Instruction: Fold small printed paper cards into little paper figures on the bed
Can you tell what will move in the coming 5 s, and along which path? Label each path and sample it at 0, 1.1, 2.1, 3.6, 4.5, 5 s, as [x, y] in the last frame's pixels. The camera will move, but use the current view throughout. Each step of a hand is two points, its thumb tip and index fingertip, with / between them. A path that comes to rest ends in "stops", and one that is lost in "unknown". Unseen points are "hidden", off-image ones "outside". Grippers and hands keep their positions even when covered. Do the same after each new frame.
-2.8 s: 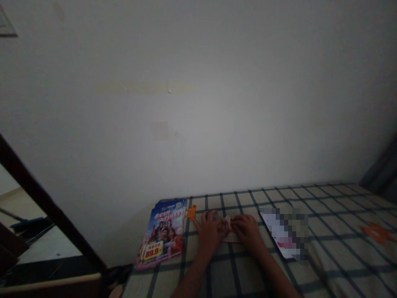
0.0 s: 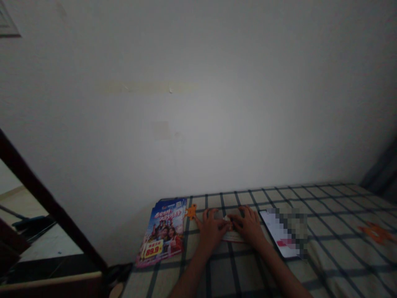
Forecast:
left hand: [230, 226]/[228, 224] [230, 228]/[228, 218] stops

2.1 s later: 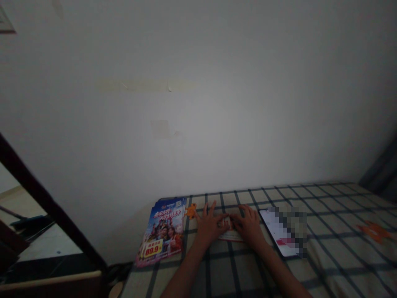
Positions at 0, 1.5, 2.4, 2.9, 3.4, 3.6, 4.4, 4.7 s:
right hand: [236, 221]/[231, 215] [245, 235]/[241, 229] [243, 226]/[243, 227] [240, 224]/[238, 226] [235, 220]/[232, 219] [236, 219]/[232, 220] [228, 212]/[227, 214] [228, 211]/[227, 212]

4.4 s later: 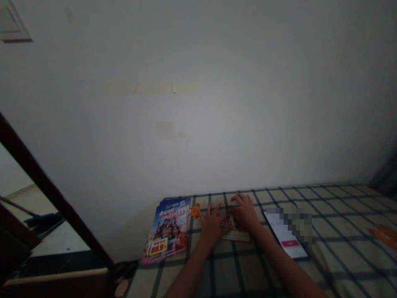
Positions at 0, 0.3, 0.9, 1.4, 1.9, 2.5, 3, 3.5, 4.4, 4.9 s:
right hand: [232, 212]/[231, 215] [231, 211]/[230, 212] [234, 214]/[232, 215] [239, 219]/[237, 222] [244, 227]/[244, 228] [249, 231]/[248, 232] [248, 228]/[246, 229] [243, 225]/[241, 227] [233, 213]/[230, 214] [232, 211]/[230, 211]

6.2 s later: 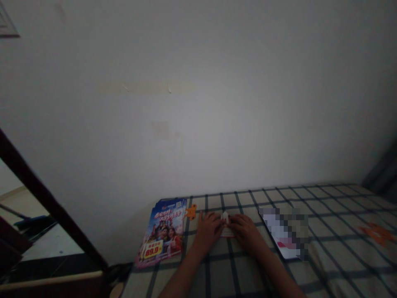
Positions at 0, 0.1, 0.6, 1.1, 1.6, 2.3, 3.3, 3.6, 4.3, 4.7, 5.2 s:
left hand: [223, 226]/[226, 224] [224, 226]/[227, 224] [225, 233]/[226, 223] [230, 241]/[228, 224] [229, 238]/[228, 227] [225, 230]/[227, 227] [225, 228]/[226, 226] [226, 231]/[226, 227] [224, 227]/[224, 226] [224, 226]/[224, 225] [223, 223]/[224, 217]
right hand: [235, 230]/[227, 226] [235, 231]/[227, 227] [236, 232]/[227, 227] [236, 232]/[227, 227] [237, 235]/[228, 229] [234, 233]/[229, 233] [232, 230]/[230, 229] [230, 233]/[228, 230] [233, 228]/[229, 223] [230, 226]/[229, 225] [231, 221]/[229, 218]

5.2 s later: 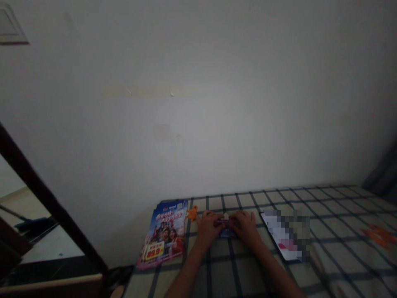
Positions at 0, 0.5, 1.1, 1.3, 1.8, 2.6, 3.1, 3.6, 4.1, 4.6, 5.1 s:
left hand: [224, 225]/[225, 218] [225, 227]/[227, 224] [227, 228]/[229, 226] [227, 226]/[228, 226] [229, 229]/[227, 221] [227, 229]/[224, 219] stops
right hand: [232, 223]/[230, 220] [231, 224]/[230, 222] [236, 222]/[233, 218] [234, 224]/[230, 222] [233, 226]/[227, 219] [234, 226]/[228, 220] [231, 220]/[228, 218] [230, 220]/[227, 218] [230, 228]/[227, 218] [230, 239]/[227, 219] [231, 242]/[228, 219]

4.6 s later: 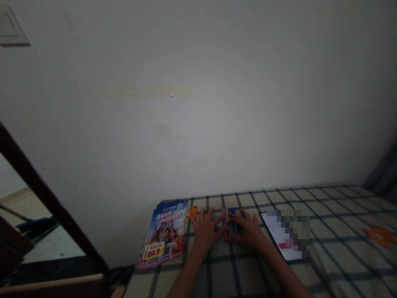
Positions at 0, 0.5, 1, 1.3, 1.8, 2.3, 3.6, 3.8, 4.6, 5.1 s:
right hand: [230, 239]/[227, 219] [231, 242]/[228, 219] [234, 235]/[230, 225] [235, 231]/[232, 229] [234, 222]/[231, 219] [233, 217]/[231, 212] [232, 226]/[230, 216] [232, 230]/[230, 216] [231, 231]/[230, 217] [230, 243]/[231, 219]

